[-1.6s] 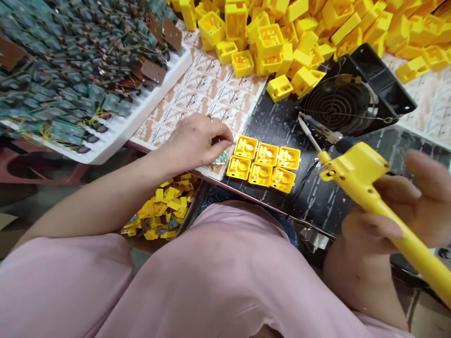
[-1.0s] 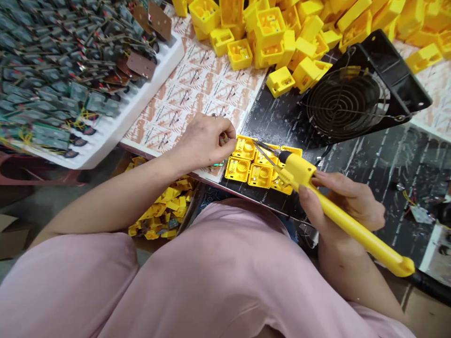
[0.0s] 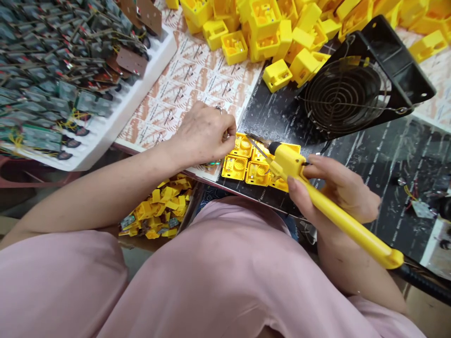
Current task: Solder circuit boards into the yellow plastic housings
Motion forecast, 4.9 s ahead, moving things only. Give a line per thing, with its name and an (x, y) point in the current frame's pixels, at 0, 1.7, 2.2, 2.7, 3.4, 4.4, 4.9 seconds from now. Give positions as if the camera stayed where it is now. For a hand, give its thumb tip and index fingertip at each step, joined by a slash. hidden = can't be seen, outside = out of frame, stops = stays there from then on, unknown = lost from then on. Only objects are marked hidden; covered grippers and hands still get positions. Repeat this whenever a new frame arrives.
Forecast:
yellow soldering gun: (310, 188) (328, 179) hidden hidden (356, 169) (377, 190) (387, 201)
green circuit board with wires and brown plate: (213, 162) (204, 160) (204, 160) (204, 160) hidden hidden hidden
brown circuit board with wires: hidden outside outside (211, 114) (290, 171) hidden hidden
left hand: (230, 134)/(228, 136) (229, 143)/(238, 135) outside (224, 91)/(200, 104) (315, 166)/(295, 166) (245, 144)/(247, 146) (249, 144)/(247, 146)
right hand: (284, 178)/(299, 163) (324, 192)/(344, 160) unknown

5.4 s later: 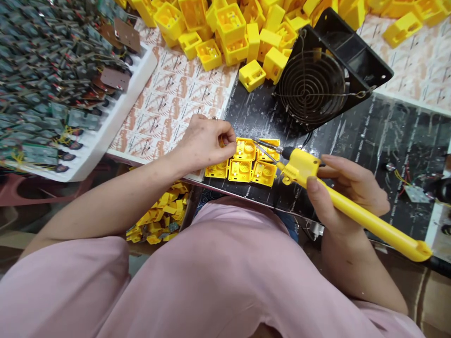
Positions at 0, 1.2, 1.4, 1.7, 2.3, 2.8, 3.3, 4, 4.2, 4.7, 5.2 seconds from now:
yellow soldering gun: (326, 188) (326, 185) (321, 184) (307, 180) (319, 184) (315, 181) (316, 193) (323, 187) stops
left hand: (231, 145)/(232, 146) (233, 143)/(232, 144) (232, 141)/(231, 144) (233, 140)/(231, 143) (233, 139)/(232, 142) (230, 144)/(233, 146) (236, 146)/(231, 152) (232, 146)/(239, 144) (233, 146)/(236, 148) (230, 148)/(227, 157) (229, 150)/(232, 153)
right hand: (300, 179)/(323, 156) (287, 175)/(304, 186) (290, 173)/(307, 186) (276, 174)/(297, 182) (285, 174)/(302, 183) (293, 175)/(318, 147) (287, 187)/(301, 183) (294, 178)/(303, 162) (295, 178)/(304, 160) (297, 178)/(310, 159) (294, 184)/(314, 163)

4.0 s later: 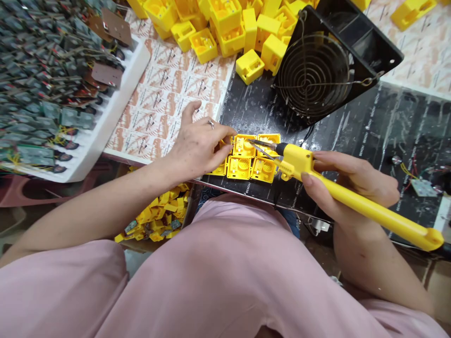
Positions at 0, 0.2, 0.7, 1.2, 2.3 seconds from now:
yellow soldering gun: (324, 183) (324, 182) (326, 184) (325, 185) (311, 189)
left hand: (230, 142)/(238, 140) (231, 143)/(235, 144) (228, 144)/(226, 153) (227, 146)/(230, 150) (233, 140)/(229, 149)
right hand: (294, 174)/(303, 157) (295, 174)/(304, 155) (297, 174)/(311, 154) (294, 180)/(315, 158) (281, 188)/(296, 193)

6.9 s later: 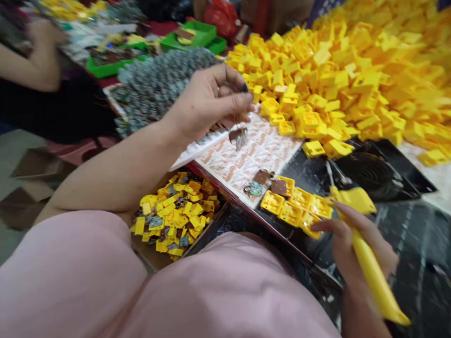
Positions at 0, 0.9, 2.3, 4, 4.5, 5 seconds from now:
yellow soldering gun: (358, 230) (405, 228) outside hidden (381, 286) (364, 284)
small blue-green circuit board: (240, 139) (351, 226) hidden hidden hidden hidden
left hand: (269, 105)/(243, 88) (289, 153)/(287, 148) (281, 199)/(278, 200) (285, 198)/(272, 199) (285, 200)/(277, 206) (280, 205)/(273, 209)
right hand: (322, 218)/(334, 205) (318, 231)/(371, 219) outside unknown

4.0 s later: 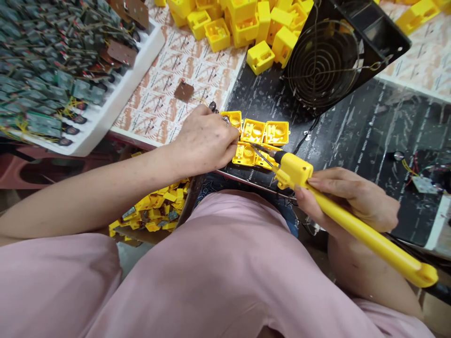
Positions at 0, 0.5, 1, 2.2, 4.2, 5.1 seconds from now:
yellow soldering gun: hidden (326, 197) (312, 200) (304, 199) (312, 150) (288, 127)
small blue-green circuit board: hidden hidden hidden hidden (285, 157) (183, 87)
left hand: (234, 141)/(225, 148) (233, 143)/(231, 153) (231, 150)/(228, 158) (231, 152)/(227, 158) (236, 156)/(232, 157) (201, 53)/(203, 73)

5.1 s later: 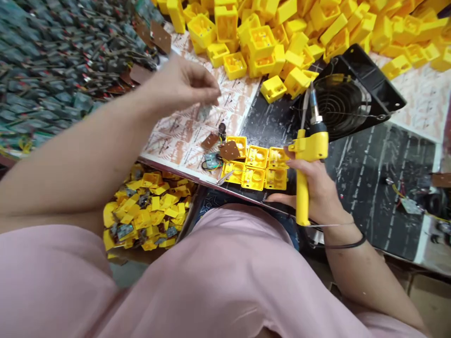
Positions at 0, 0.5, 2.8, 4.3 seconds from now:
yellow soldering gun: (306, 158) (429, 196) (369, 197) (350, 202)
left hand: (229, 88)/(222, 100) (270, 150)/(265, 156) (270, 146)/(264, 145) (272, 154)/(260, 158)
right hand: (267, 190)/(282, 165) outside (331, 188)/(359, 176) (317, 199)/(335, 201)

